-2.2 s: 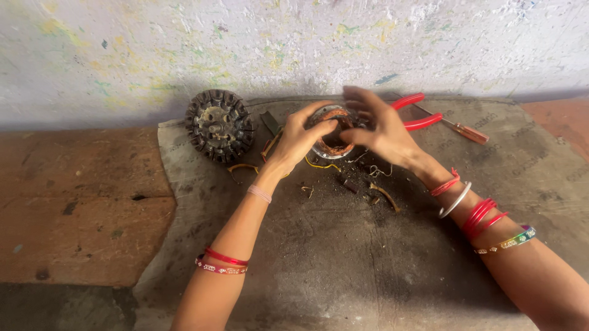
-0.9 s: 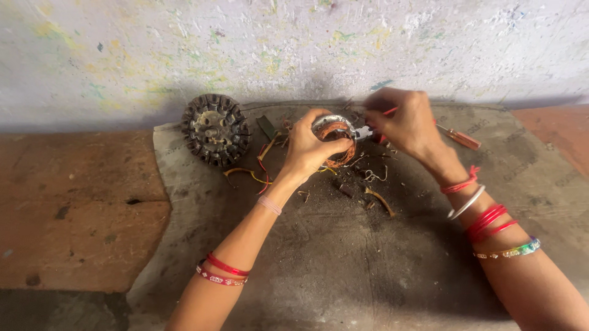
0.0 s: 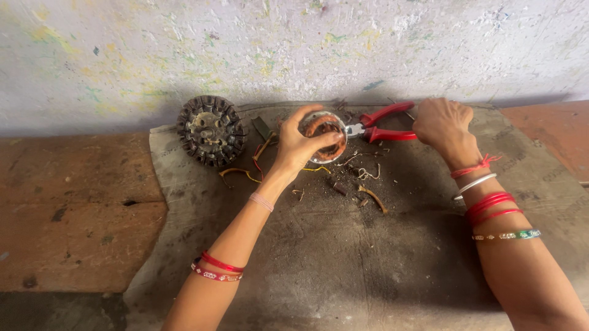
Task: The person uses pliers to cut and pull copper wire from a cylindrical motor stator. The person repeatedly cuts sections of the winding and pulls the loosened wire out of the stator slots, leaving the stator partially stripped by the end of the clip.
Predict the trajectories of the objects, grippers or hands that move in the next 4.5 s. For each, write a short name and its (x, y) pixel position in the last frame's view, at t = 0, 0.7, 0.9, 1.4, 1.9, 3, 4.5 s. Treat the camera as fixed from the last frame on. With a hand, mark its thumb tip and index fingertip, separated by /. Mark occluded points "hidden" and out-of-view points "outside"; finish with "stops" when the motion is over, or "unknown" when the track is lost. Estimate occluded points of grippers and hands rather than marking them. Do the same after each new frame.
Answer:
small cylindrical motor stator with copper winding: (323, 137) (315, 133) (314, 133) (302, 124) stops
screwdriver with orange handle: (440, 129) (442, 108) (444, 83) (362, 113) (359, 117) (355, 117) (362, 121)
left hand: (339, 140)/(325, 111) (330, 143)/(322, 112) (330, 143)/(322, 112) (323, 140)/(302, 105) (320, 140)/(306, 103) (322, 141)/(307, 106) (312, 146)/(309, 109)
right hand: (430, 123)/(429, 127) (441, 107)/(447, 116) (449, 76)/(455, 83) (360, 114)/(358, 109) (356, 116)/(354, 113) (357, 118)/(355, 114) (365, 122)/(355, 115)

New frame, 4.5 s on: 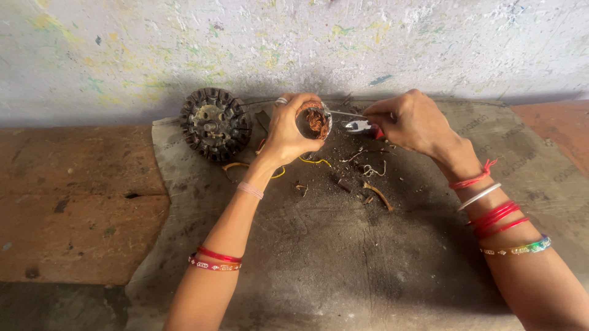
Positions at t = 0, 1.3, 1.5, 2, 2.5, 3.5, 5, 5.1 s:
small cylindrical motor stator with copper winding: (312, 121) (316, 119) (318, 120) (319, 118) (320, 125) (326, 128) (320, 129) (319, 129)
screwdriver with orange handle: (373, 117) (374, 144) (374, 144) (381, 116) (387, 131) (394, 131) (398, 128) (399, 129)
left hand: (319, 141)/(317, 104) (339, 142)/(299, 97) (332, 140)/(301, 94) (323, 143)/(318, 90) (333, 147)/(323, 98) (338, 151)/(335, 106) (334, 152)/(329, 106) (337, 149)/(329, 104)
right hand: (374, 118)/(364, 111) (362, 144)/(362, 137) (363, 143)/(361, 133) (379, 122)/(370, 116) (355, 129)/(358, 126) (346, 135)/(357, 131) (357, 128)/(357, 126) (358, 129)/(356, 125)

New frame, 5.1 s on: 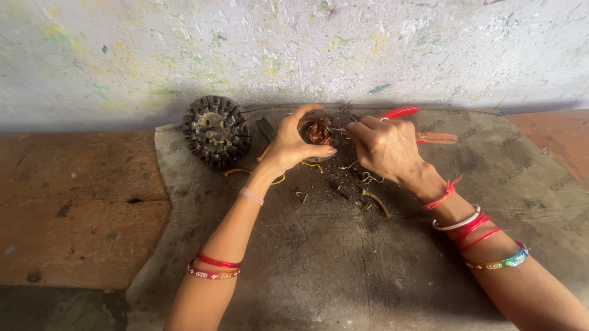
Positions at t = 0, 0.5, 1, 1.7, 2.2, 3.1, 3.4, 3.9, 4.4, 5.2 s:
screwdriver with orange handle: (393, 134) (394, 137) (387, 137) (389, 140) (395, 161) stops
red-handled pliers: (388, 126) (388, 126) (388, 126) (388, 126) (379, 131) (390, 115) (368, 125) (368, 125) (372, 128) (365, 134)
left hand: (333, 154)/(325, 110) (336, 158)/(332, 114) (339, 159)/(333, 114) (338, 151)/(321, 109) (341, 151)/(320, 109) (329, 140)/(305, 103) (331, 140)/(305, 102) (332, 143)/(307, 103) (333, 148)/(306, 106) (327, 147)/(320, 106)
right hand: (353, 135)/(352, 131) (349, 137)/(352, 136) (350, 137)/(352, 135) (351, 134)/(347, 128) (391, 121)/(382, 117) (385, 118)/(395, 111) (375, 138)/(373, 116) (375, 143)/(374, 117) (382, 143)/(387, 123) (363, 135)/(362, 133)

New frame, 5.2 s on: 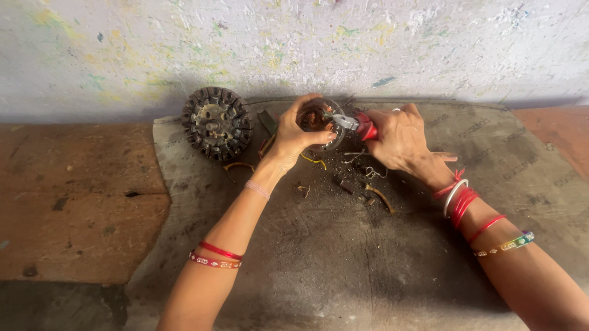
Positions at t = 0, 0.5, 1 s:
left hand: (332, 140)/(324, 99) (329, 136)/(325, 99) (337, 133)/(309, 93)

